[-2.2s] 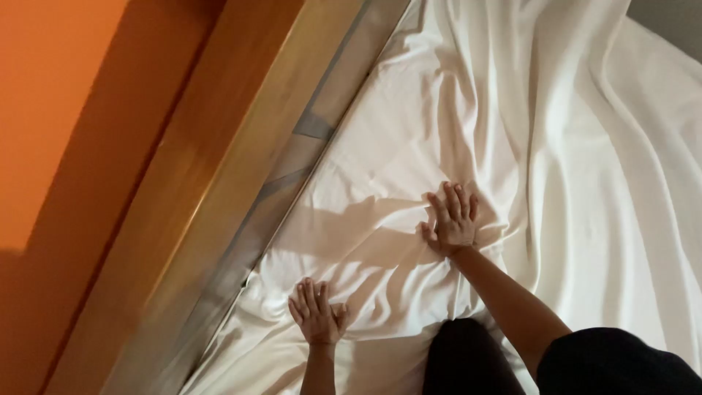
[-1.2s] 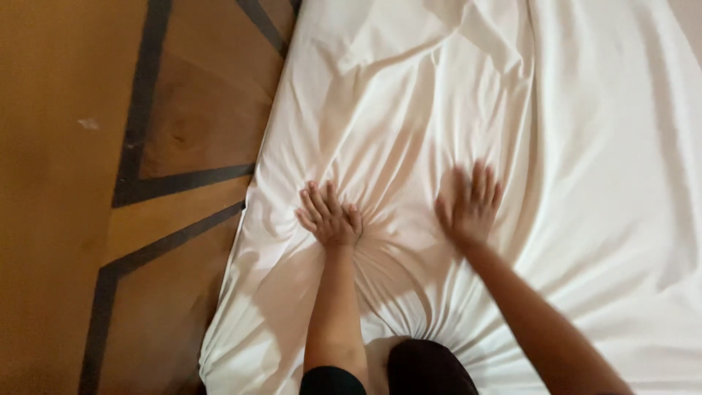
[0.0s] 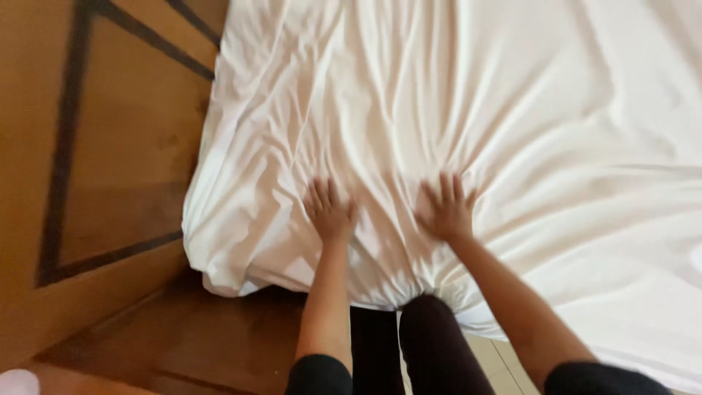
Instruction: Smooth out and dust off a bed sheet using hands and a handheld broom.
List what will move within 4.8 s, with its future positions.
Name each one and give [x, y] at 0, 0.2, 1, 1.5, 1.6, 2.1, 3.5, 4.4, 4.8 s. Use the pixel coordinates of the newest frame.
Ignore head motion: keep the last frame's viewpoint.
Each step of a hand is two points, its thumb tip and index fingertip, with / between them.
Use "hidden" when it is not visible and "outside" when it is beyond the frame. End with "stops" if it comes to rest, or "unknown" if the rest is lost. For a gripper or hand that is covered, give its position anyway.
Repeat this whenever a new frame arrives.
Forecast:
white bed sheet: [472, 110] [525, 65] stops
left hand: [353, 197]/[329, 178] [396, 226]/[368, 206] outside outside outside outside outside outside outside
right hand: [415, 214]/[425, 182] [447, 266]/[459, 238] outside outside outside outside outside outside outside

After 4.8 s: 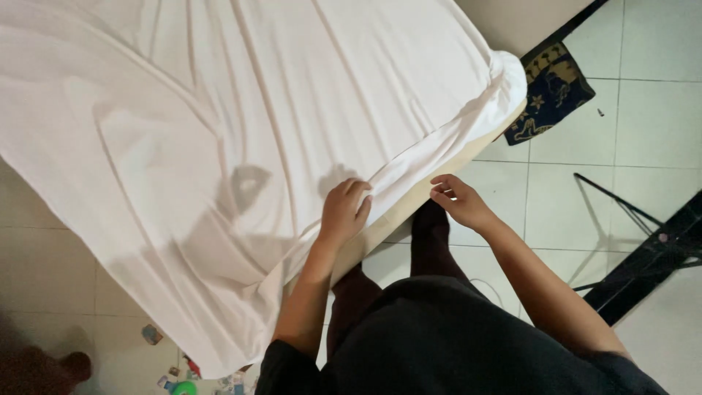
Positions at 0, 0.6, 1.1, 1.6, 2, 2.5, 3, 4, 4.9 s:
white bed sheet: [230, 121] [253, 95] [257, 112] [284, 131] [321, 131] [316, 155] [311, 161] [321, 179] [311, 167]
left hand: [370, 199]/[369, 191] [424, 174]/[402, 141] [427, 186]/[427, 177] [467, 197]/[468, 191] [498, 201]/[497, 194] [489, 202]/[488, 203] [501, 195]/[499, 189] [368, 314]/[362, 290] [360, 317]/[355, 303]
right hand: [434, 193]/[434, 183] [483, 114]/[468, 86] [503, 117]/[507, 96] [551, 115]/[559, 93] [597, 75]/[581, 81] [574, 85]/[565, 95] [509, 141]/[506, 168] [512, 157]/[491, 165] [377, 309]/[363, 310]

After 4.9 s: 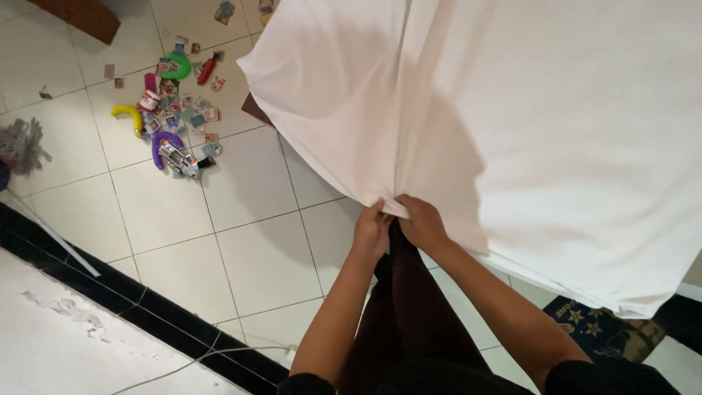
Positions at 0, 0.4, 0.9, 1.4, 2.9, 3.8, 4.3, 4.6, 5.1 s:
white bed sheet: [483, 110] [499, 78] [477, 63] [415, 49] [414, 91] [449, 79] [446, 99] [452, 105] [434, 116]
left hand: [381, 199]/[386, 192] [318, 135]/[323, 129] [245, 132]/[271, 122] [205, 76]/[222, 69] [213, 134]/[222, 138] [302, 124]/[319, 131] [305, 129]/[316, 139] [305, 135]/[319, 139] [252, 124]/[267, 121]
right hand: [401, 214]/[393, 200] [384, 223]/[392, 210] [335, 183]/[337, 168] [324, 160]/[327, 167] [286, 183]/[294, 176] [451, 244]/[449, 243] [460, 219]/[440, 208] [500, 218]/[485, 195] [463, 253]/[458, 245]

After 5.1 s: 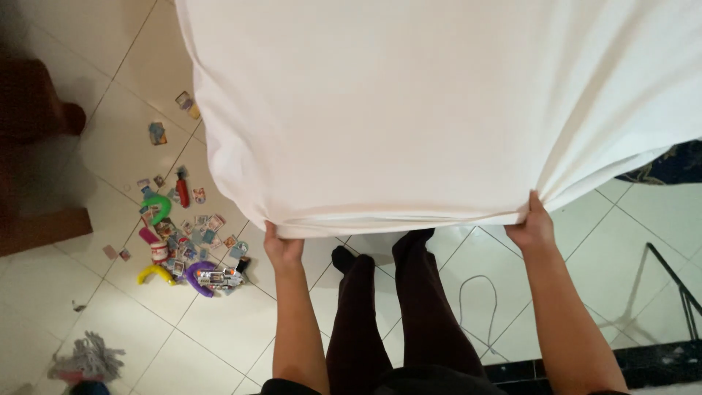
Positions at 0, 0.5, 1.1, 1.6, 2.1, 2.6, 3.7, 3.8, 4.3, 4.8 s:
white bed sheet: [417, 93] [417, 101] outside stops
left hand: [268, 221]/[276, 207] [275, 257]/[279, 255] [208, 294]/[208, 286] [68, 308]/[62, 286] outside outside outside outside outside outside
right hand: [532, 191]/[519, 185] [491, 234]/[495, 231] [380, 196]/[383, 194] [282, 149]/[280, 142] outside outside outside outside outside outside

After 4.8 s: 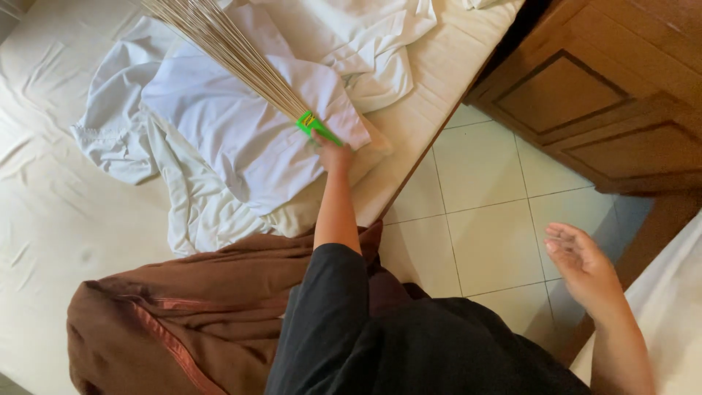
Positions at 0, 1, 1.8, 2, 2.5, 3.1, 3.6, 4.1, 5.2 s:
white bed sheet: [669, 324] [669, 324] [669, 324] [669, 324] [669, 324] [669, 324] [669, 324] outside outside
handheld stick broom with green handle: [252, 71] outside outside outside outside outside outside outside outside
left hand: [347, 145]/[309, 131] outside outside outside outside outside outside outside outside
right hand: [550, 246]/[550, 229] outside outside outside outside outside outside outside outside

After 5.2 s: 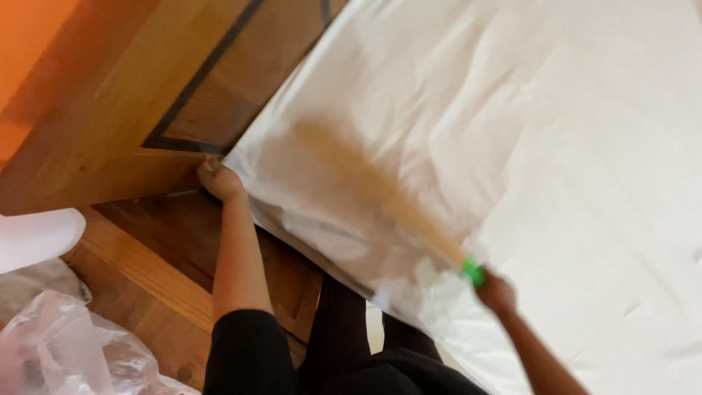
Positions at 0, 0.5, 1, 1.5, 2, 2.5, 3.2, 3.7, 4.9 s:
white bed sheet: [505, 165] [523, 239] stops
handheld stick broom with green handle: [400, 208] [354, 261] [522, 158] [423, 183] [381, 269] [537, 249] [450, 270] outside [670, 383]
left hand: [208, 155]/[213, 160] [341, 145]/[330, 134] [420, 307]/[410, 291] [382, 361]/[377, 351] outside outside outside outside outside
right hand: [476, 278]/[481, 268] [430, 320]/[427, 309] [481, 246]/[486, 247] [470, 279]/[482, 271] [449, 366]/[450, 348] [490, 323]/[484, 316] [456, 375]/[469, 365] outside outside

